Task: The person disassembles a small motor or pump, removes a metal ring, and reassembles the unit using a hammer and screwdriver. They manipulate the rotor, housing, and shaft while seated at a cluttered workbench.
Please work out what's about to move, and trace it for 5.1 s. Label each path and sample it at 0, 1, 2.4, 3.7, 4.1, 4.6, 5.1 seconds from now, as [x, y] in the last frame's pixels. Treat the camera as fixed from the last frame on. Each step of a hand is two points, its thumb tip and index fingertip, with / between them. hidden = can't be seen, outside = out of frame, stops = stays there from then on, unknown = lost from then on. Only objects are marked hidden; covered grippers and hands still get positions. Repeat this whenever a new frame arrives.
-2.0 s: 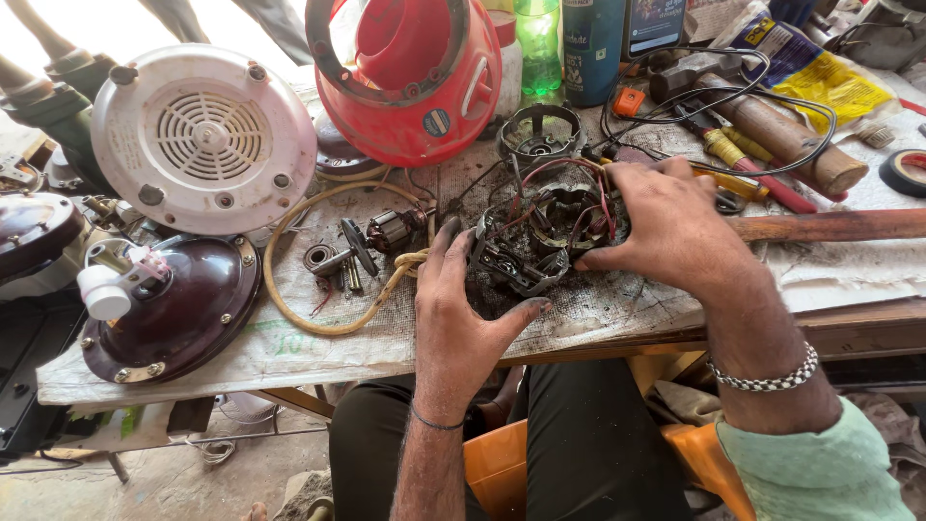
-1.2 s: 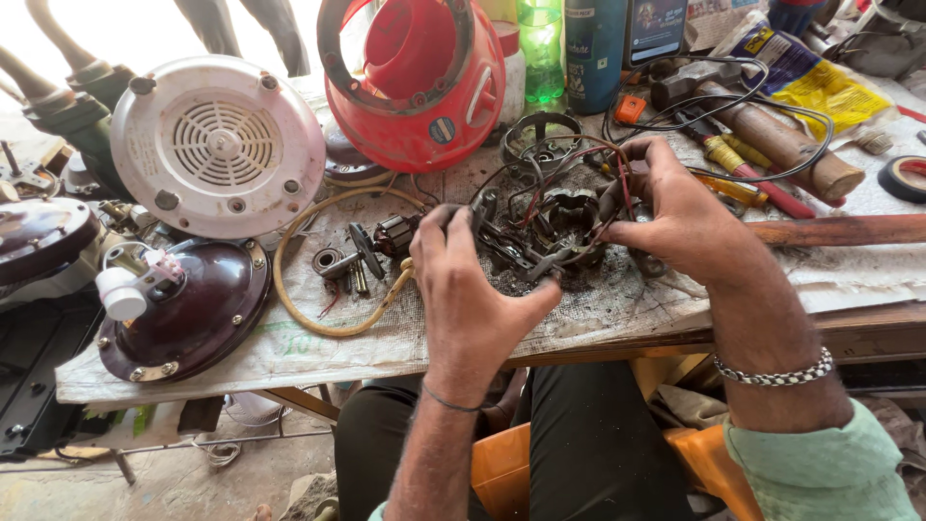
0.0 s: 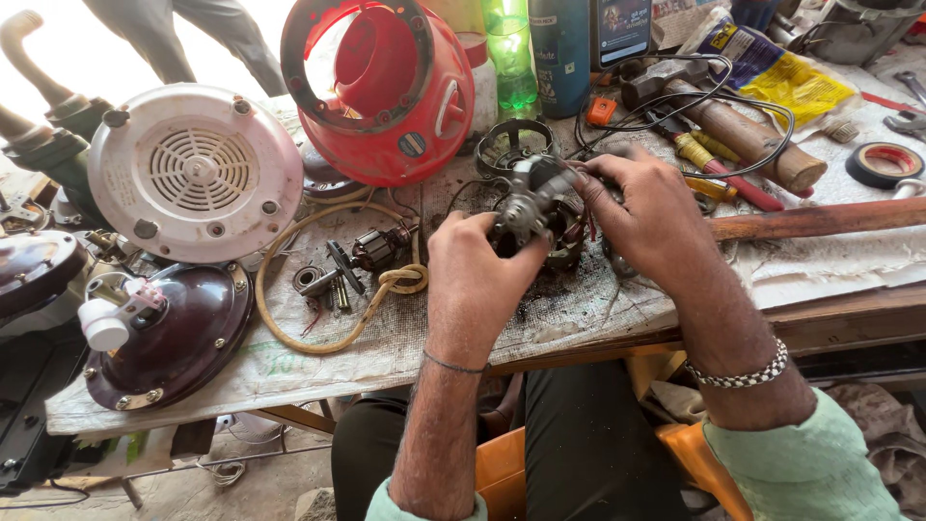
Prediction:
motor stator housing with wires: [535, 214] [604, 228] [614, 202] [628, 212] [614, 219] [604, 225] [579, 241]
left hand: [557, 240]/[524, 234] [618, 228]/[597, 229] [618, 197]/[600, 203] [619, 251]/[622, 170] [607, 254]/[607, 179] [606, 236]/[594, 187] [580, 257]/[557, 230]
right hand: [595, 190]/[603, 176] [660, 196]/[656, 167] [684, 154]/[703, 119] [642, 247]/[644, 187] [617, 257]/[640, 181] [611, 248]/[630, 197] [597, 241]/[620, 206]

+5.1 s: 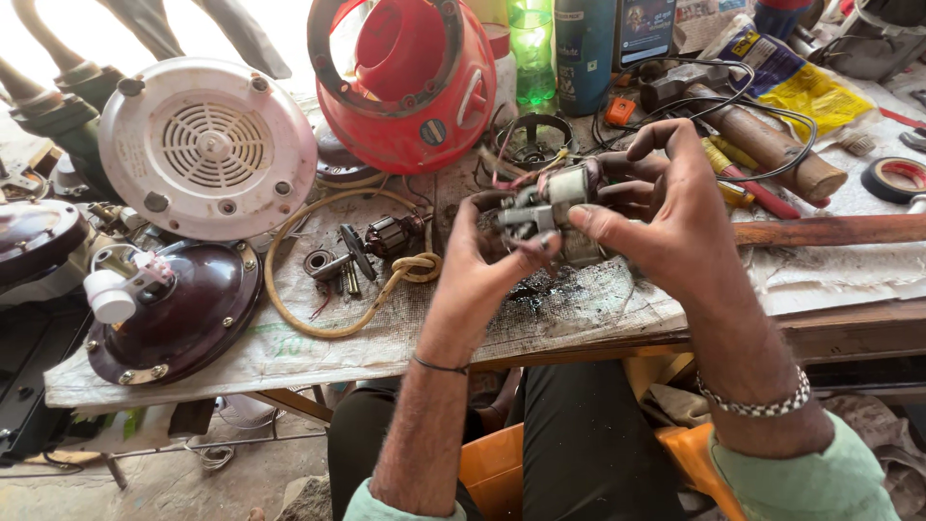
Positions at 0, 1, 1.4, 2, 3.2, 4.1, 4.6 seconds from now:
motor stator housing with wires: [553, 214] [525, 248] [502, 240] [506, 249] [504, 273] [487, 282] [479, 285]
left hand: [551, 242]/[518, 197] [542, 315]/[529, 229] [526, 305]/[504, 225] [521, 323]/[501, 223] [521, 337]/[470, 209] [504, 330]/[456, 223] [500, 332]/[452, 231]
right hand: [585, 213]/[632, 151] [529, 285]/[569, 169] [530, 297]/[537, 167] [543, 299]/[548, 169] [535, 333]/[483, 207] [515, 320]/[477, 227] [502, 325]/[464, 240]

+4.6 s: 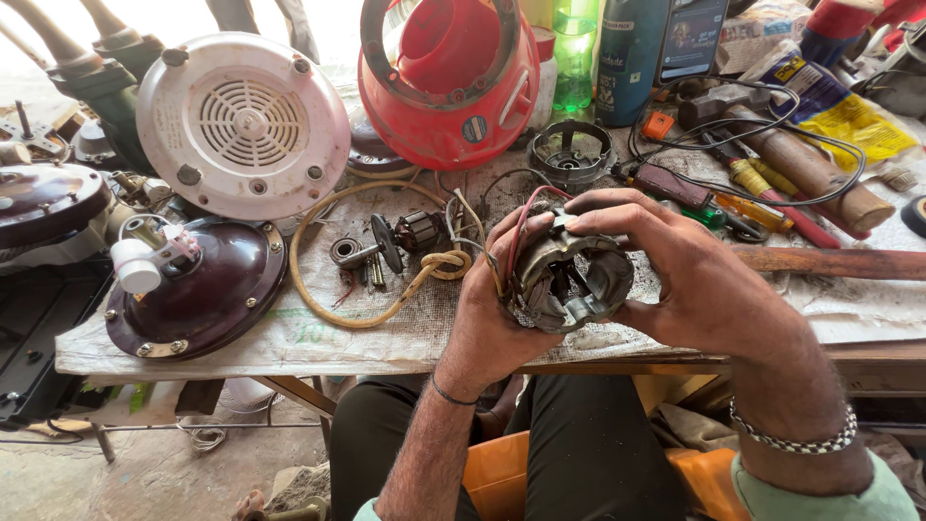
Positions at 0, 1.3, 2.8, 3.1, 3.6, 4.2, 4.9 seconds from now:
motor stator housing with wires: [570, 275] [534, 275] [476, 283] [469, 286] [470, 277] [450, 289] [445, 295]
left hand: [579, 324]/[549, 220] [552, 336]/[514, 229] [491, 313]/[476, 276] [479, 314]/[457, 276] [453, 292]/[428, 272] [458, 312]/[444, 257] [451, 316]/[427, 272]
right hand: [588, 316]/[571, 228] [569, 325]/[548, 205] [495, 317]/[476, 283] [488, 316]/[470, 286] [484, 291]/[477, 264] [465, 307]/[449, 287] [486, 318]/[508, 292]

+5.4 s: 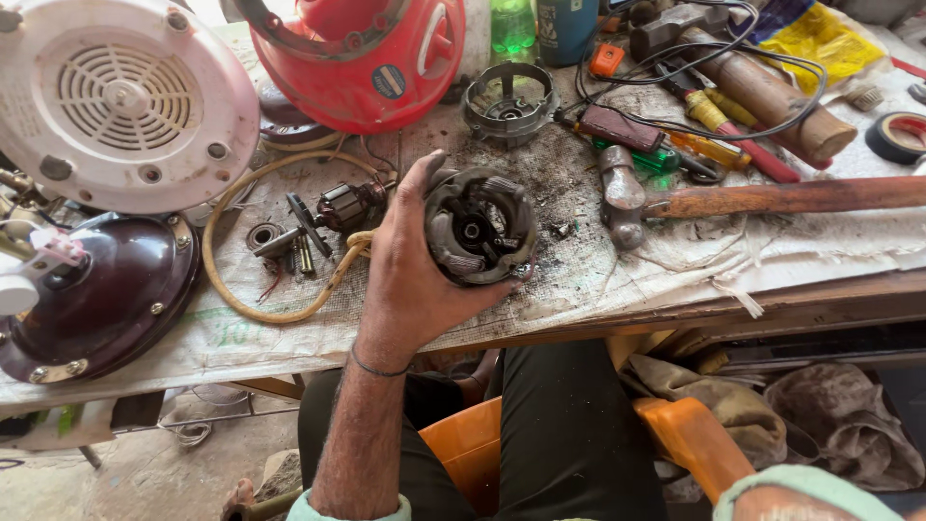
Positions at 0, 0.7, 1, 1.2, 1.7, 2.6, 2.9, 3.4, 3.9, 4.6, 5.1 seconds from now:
motor stator housing with wires: [479, 226] [491, 219] [493, 211] [492, 210] [486, 215] [487, 199] [495, 191] [504, 183] [506, 176] [509, 170] [508, 169]
rotor with black disc and shaft: [330, 216] [330, 216] [330, 216] [330, 216] [330, 216] [300, 165] [518, 80] [548, 170] [533, 161] stops
left hand: [514, 282]/[438, 150] [509, 266]/[447, 150] [515, 253]/[472, 159] [513, 255]/[468, 168] [504, 252]/[455, 167] [506, 236]/[457, 156] [510, 232]/[463, 156] [526, 216]/[482, 141] [530, 211]/[486, 129] [536, 209]/[490, 118] [537, 210]/[486, 115]
right hand: [780, 375]/outside [557, 242]/[560, 187] [613, 195]/[616, 153] [629, 172]/[628, 136] [492, 177]/[474, 136] [318, 200]/[270, 152] [526, 126]/[531, 9] [546, 215]/[544, 128] [540, 212]/[518, 131] [551, 208]/[522, 130] [548, 210]/[518, 130]

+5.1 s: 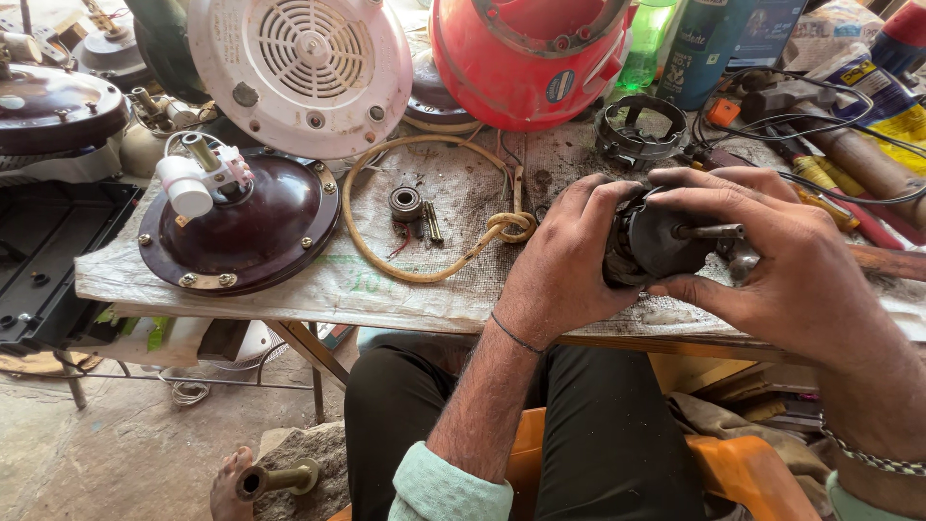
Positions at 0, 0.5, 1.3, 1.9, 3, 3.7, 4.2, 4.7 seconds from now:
motor stator housing with wires: [631, 240] [632, 239] [633, 238] [638, 238] [637, 212] [634, 215] stops
rotor with black disc and shaft: [667, 236] [671, 238] [673, 236] [690, 234] [679, 179] [676, 191] [673, 198] [670, 199]
left hand: [645, 290]/[630, 181] [646, 286]/[614, 165] [656, 281]/[617, 176] [650, 289]/[623, 164] [661, 268]/[596, 151] [660, 276]/[593, 150] [662, 283]/[599, 147] [664, 284]/[597, 146]
right hand: [663, 294]/[660, 204] [673, 302]/[656, 193] [646, 296]/[701, 195] [679, 287]/[732, 187] [694, 222]/[674, 142] [694, 231]/[659, 150] [656, 171]/[702, 199] [685, 251]/[644, 158]

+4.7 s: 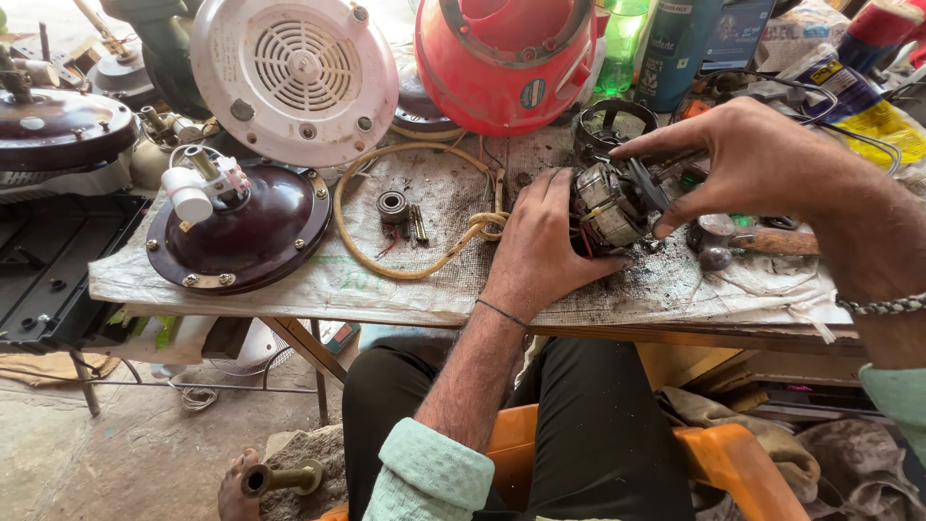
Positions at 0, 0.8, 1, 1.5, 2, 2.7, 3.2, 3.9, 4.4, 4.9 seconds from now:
motor stator housing with wires: [608, 207] [593, 210] [590, 214] [590, 211] [592, 213] stops
rotor with black disc and shaft: [644, 190] [600, 165] stops
left hand: [638, 261]/[575, 145] [647, 242]/[554, 110] [645, 243]/[568, 117] [634, 246]/[557, 139] [636, 249]/[560, 140] [637, 252]/[559, 145] [632, 255]/[556, 150] [631, 257]/[558, 155] stops
right hand: [658, 234]/[618, 155] [594, 179]/[623, 102] [617, 210]/[586, 109] [606, 194]/[586, 50] [627, 208]/[604, 90] [625, 217]/[601, 82] [613, 208]/[619, 79] [623, 215]/[616, 93] [617, 231]/[597, 103] [623, 227]/[606, 87]

